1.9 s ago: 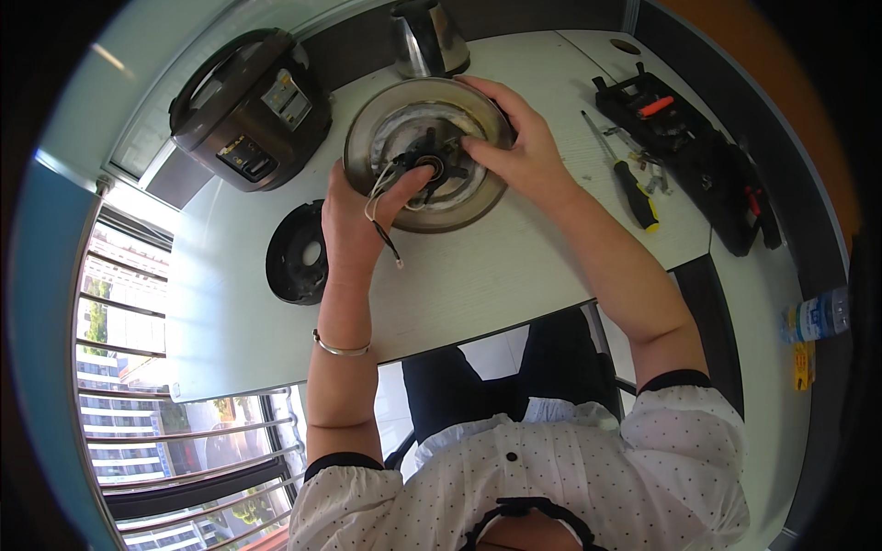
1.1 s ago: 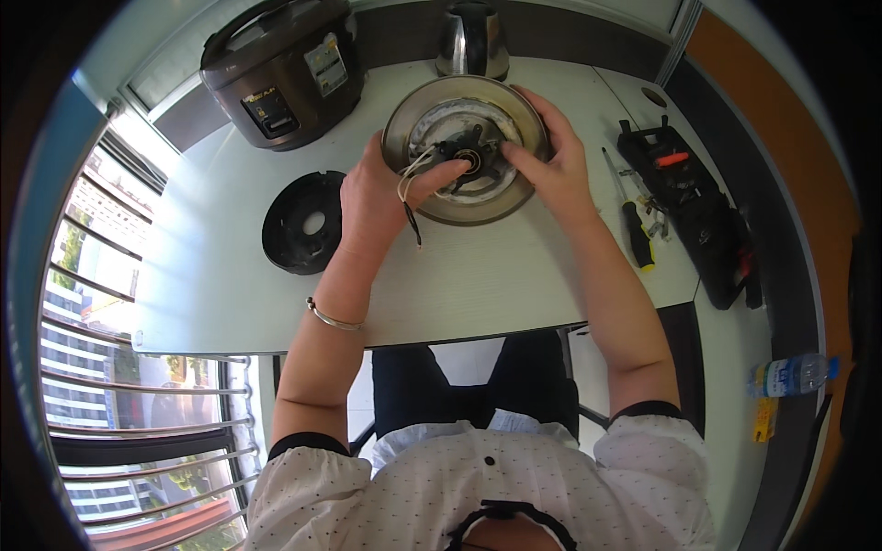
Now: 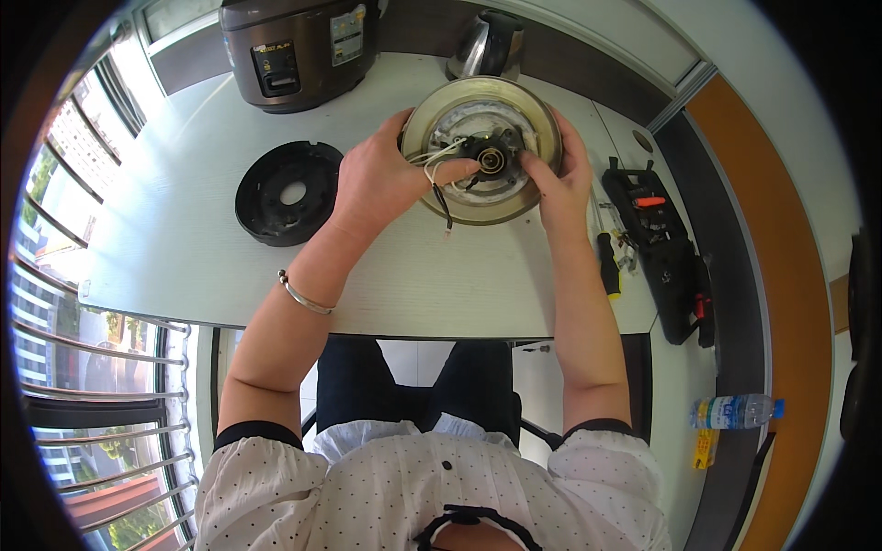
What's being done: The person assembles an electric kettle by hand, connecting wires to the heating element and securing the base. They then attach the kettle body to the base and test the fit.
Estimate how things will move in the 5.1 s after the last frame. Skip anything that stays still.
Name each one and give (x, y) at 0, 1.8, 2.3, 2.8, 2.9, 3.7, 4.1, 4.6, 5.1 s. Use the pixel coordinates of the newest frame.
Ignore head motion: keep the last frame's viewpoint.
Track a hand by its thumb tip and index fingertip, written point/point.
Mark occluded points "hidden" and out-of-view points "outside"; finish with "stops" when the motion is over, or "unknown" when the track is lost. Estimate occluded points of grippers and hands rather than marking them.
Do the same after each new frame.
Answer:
small metal screw: hidden hidden hidden (526, 219) (526, 219) hidden hidden (533, 151) (514, 152)
left hand: (474, 171)/(410, 121) (464, 169)/(420, 138) (461, 164)/(419, 140) (463, 162)/(421, 142) (465, 162)/(423, 144) (471, 163)/(426, 146) (470, 167)/(412, 142) (472, 170)/(410, 148) (466, 169)/(418, 150)
right hand: (522, 153)/(543, 106) (514, 155)/(533, 105) (534, 140)/(540, 105) (548, 208)/(549, 204) (547, 220)/(548, 214) (536, 223)/(538, 217) (540, 209)/(543, 205) (537, 159)/(542, 151) (519, 163)/(525, 158)

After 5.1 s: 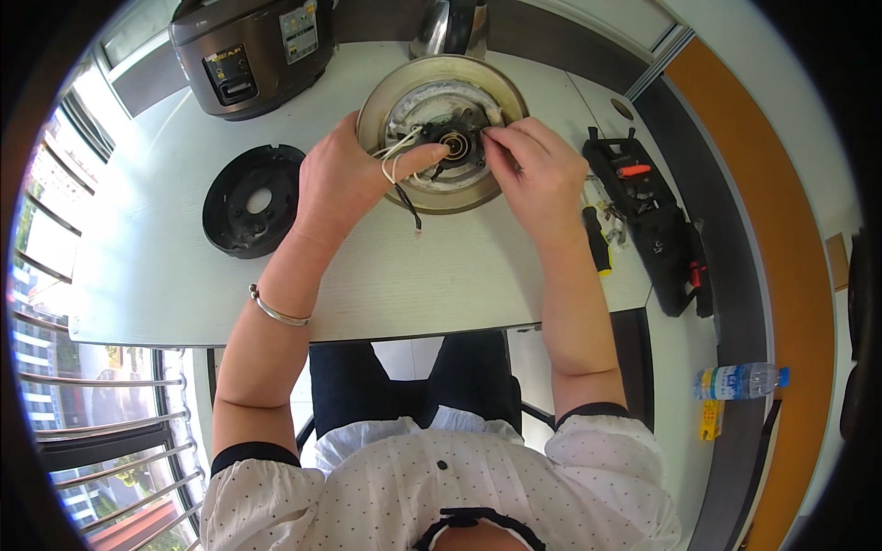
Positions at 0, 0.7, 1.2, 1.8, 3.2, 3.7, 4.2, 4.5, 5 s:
steel electric kettle body with wired heating element: (442, 134) (442, 132) (442, 133) (443, 133) (451, 111) (451, 112) (455, 116) (457, 118) (449, 115)
small metal screw: (481, 131) (480, 127) (479, 124) (477, 125) (514, 108) (513, 110) (514, 108) (511, 110) (527, 105)
right hand: (489, 142)/(494, 135) (492, 138)/(495, 130) (488, 133)/(493, 123) (485, 130)/(490, 121) (507, 119)/(514, 112) (504, 120)/(512, 113) (506, 117)/(509, 108) (502, 119)/(509, 110) (514, 114)/(524, 107)

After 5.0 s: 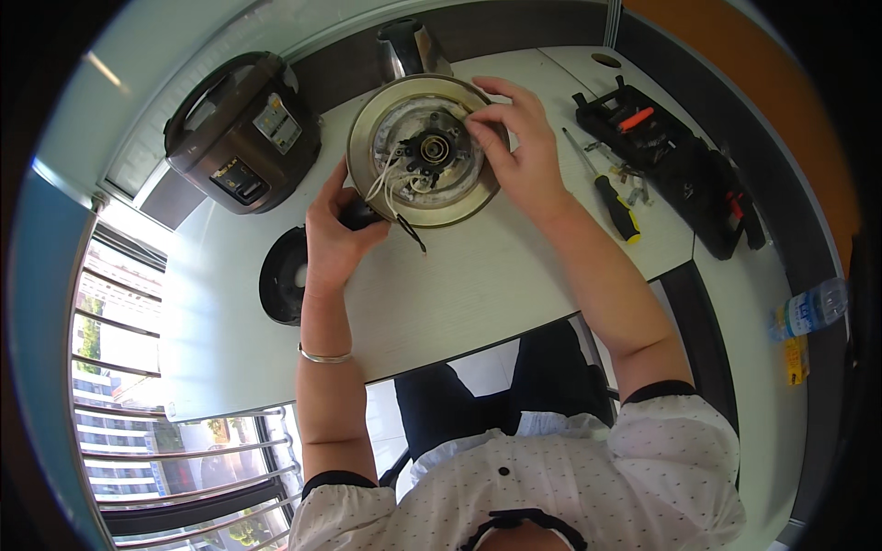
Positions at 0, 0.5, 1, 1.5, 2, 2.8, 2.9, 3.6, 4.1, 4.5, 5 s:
steel electric kettle body with wired heating element: (425, 150) (410, 144) (403, 142) (407, 147) (419, 155) (420, 159) (415, 162) (401, 177) (402, 178) (404, 178) (410, 178)
small metal screw: (464, 120) (484, 151) (498, 176) (509, 195) (509, 195) (509, 195) (509, 195) hidden hidden hidden hidden
left hand: (385, 221)/(356, 154) (370, 219)/(346, 159) (365, 215)/(337, 160) (367, 220)/(345, 157) (372, 229)/(350, 161) (356, 219)/(355, 166) (359, 200)/(350, 167) (396, 194)/(345, 180) (397, 196)/(349, 184) (402, 197)/(354, 184) (411, 199)/(360, 188)
right hand: (474, 126)/(479, 116) (511, 170)/(510, 163) (518, 190)/(514, 178) (474, 119)/(475, 97) (454, 140)/(456, 104) (453, 144)/(455, 109) (450, 148)/(453, 110) (433, 169)/(444, 120) (434, 170)/(447, 119) (438, 171)/(450, 118) (443, 169)/(451, 120)

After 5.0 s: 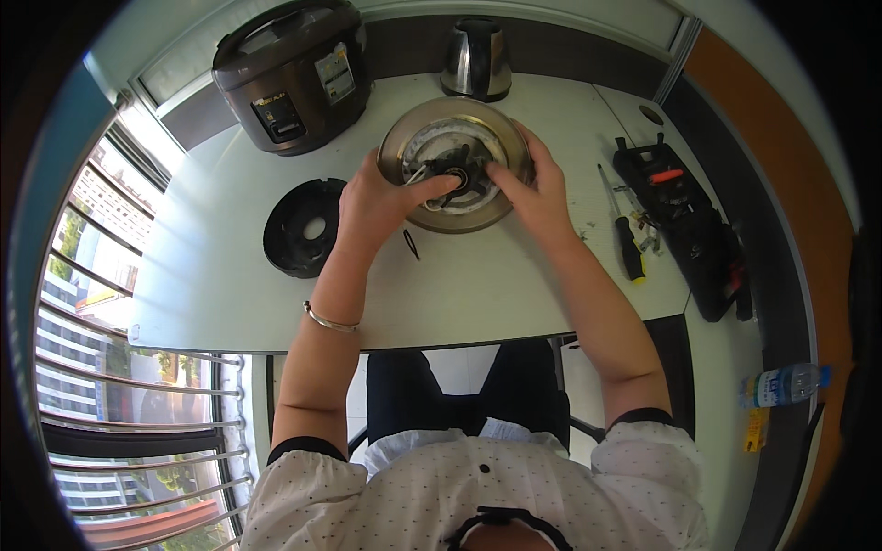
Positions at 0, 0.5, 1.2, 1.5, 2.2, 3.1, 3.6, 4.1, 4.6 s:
steel electric kettle body with wired heating element: (455, 164) (457, 161) (454, 163) (447, 165) (442, 164) (442, 166) (452, 154) (473, 137) (469, 135)
left hand: (452, 183)/(400, 160) (451, 178)/(399, 161) (432, 154)/(393, 169) (434, 154)/(389, 157) (433, 154)/(396, 152) (426, 155)/(398, 146) (407, 145)/(380, 112) (383, 186)/(368, 170) (470, 176)/(428, 147)
right hand: (490, 166)/(508, 124) (491, 160)/(510, 121) (486, 163)/(509, 123) (480, 166)/(503, 126) (477, 165)/(499, 123) (474, 167)/(495, 121) (489, 154)/(508, 120) (513, 140)/(521, 125) (511, 141)/(520, 132)

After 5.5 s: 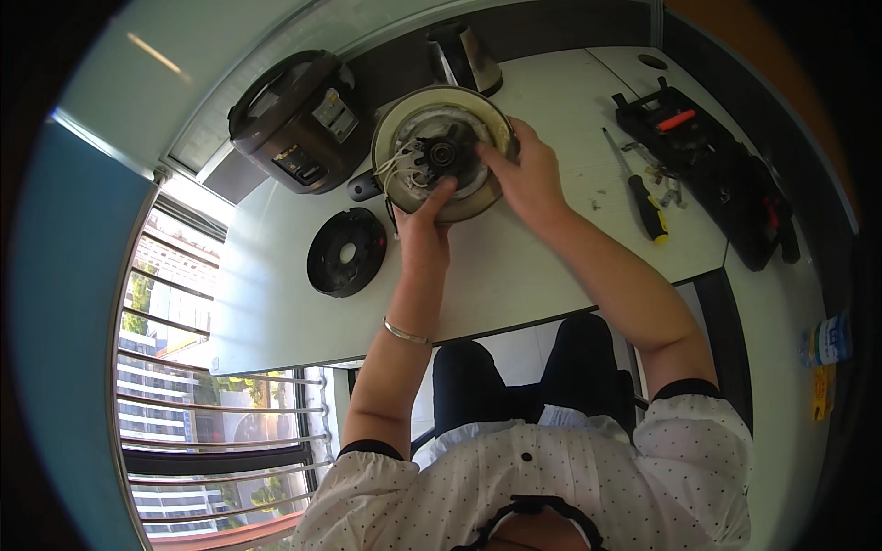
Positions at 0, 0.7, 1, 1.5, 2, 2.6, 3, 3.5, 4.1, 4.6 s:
small metal screw: hidden hidden hidden hidden hidden (534, 192) (534, 192) (547, 187) (508, 168) (459, 147)
right hand: (480, 146)/(498, 128) (473, 154)/(496, 127) (471, 158)/(493, 128) (471, 157)/(489, 128) (479, 148)/(493, 129) (488, 128)/(494, 122) (497, 122)/(501, 126) (559, 187)/(556, 184) (563, 181)/(562, 182) (485, 146)/(485, 140)

